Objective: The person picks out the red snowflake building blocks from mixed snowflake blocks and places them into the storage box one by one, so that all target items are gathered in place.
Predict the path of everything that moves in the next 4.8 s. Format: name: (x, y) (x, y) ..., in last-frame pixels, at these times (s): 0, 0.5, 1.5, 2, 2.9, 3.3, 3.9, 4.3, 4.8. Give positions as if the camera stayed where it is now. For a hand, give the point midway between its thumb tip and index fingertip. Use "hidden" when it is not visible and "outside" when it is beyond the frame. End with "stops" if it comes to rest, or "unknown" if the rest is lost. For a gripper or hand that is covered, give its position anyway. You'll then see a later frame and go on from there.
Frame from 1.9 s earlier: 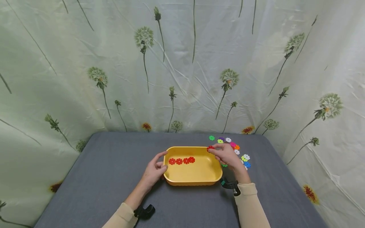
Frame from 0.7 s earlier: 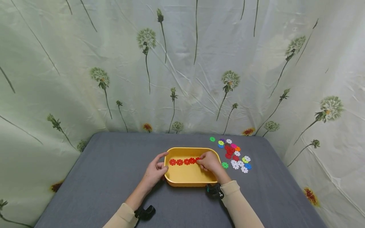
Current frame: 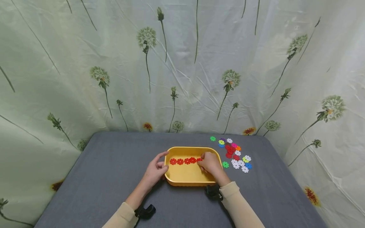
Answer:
red snowflake block: (236, 158) (236, 158) (236, 158) (237, 157) (236, 153) (231, 149) (214, 148) (198, 151) (179, 157)
right hand: (198, 164) (201, 156) (237, 157) (237, 160) (234, 155) (231, 150) (213, 149) (197, 152) (179, 159)

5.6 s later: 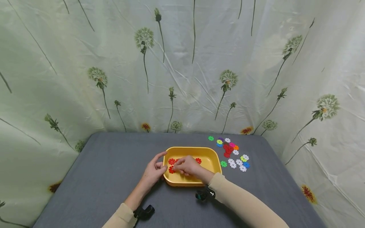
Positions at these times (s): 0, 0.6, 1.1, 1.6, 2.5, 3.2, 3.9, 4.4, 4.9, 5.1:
right hand: (171, 171) (172, 172) (172, 163) (197, 145) (227, 146) (227, 153) stops

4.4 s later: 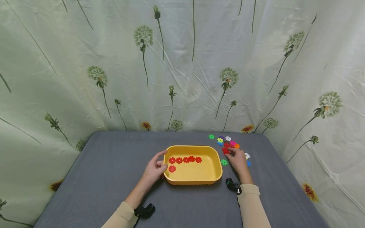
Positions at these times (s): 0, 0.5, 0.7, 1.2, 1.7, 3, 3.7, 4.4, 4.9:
red snowflake block: (228, 150) (228, 150) (228, 150) (227, 148) (224, 145) (188, 152) (180, 166) (179, 169) (178, 169)
right hand: (226, 153) (225, 153) (226, 154) (228, 150) (225, 147) (190, 153) (181, 166) (182, 171) (182, 170)

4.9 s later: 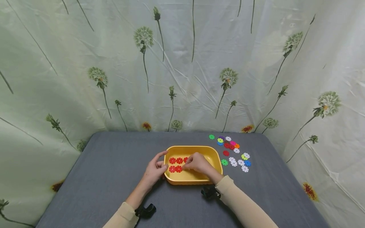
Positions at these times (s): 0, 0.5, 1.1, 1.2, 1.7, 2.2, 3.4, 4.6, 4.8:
red snowflake block: (226, 153) (226, 153) (226, 153) (226, 153) (226, 153) (226, 154) (222, 146) (192, 154) (188, 157)
right hand: (183, 170) (195, 152) (224, 144) (225, 145) (226, 152) (226, 156) (222, 147) (191, 156) (187, 160)

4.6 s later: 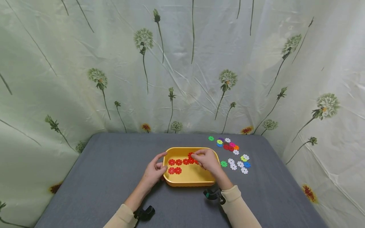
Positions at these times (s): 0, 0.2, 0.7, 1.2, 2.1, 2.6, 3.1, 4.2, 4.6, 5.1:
red snowflake block: (191, 155) (187, 158) (186, 168) stops
right hand: (190, 158) (186, 161) (185, 171) (185, 171) (186, 160) (206, 146) (228, 142) (224, 148) (225, 149) (221, 145)

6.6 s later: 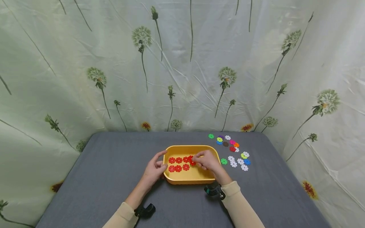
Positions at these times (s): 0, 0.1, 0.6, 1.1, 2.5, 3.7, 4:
red snowflake block: (232, 149) (232, 149) (232, 149) (232, 149) (232, 149) (232, 149) (226, 144)
right hand: (191, 161) (191, 163) (191, 164) (190, 164) (233, 146) (231, 149) (226, 144)

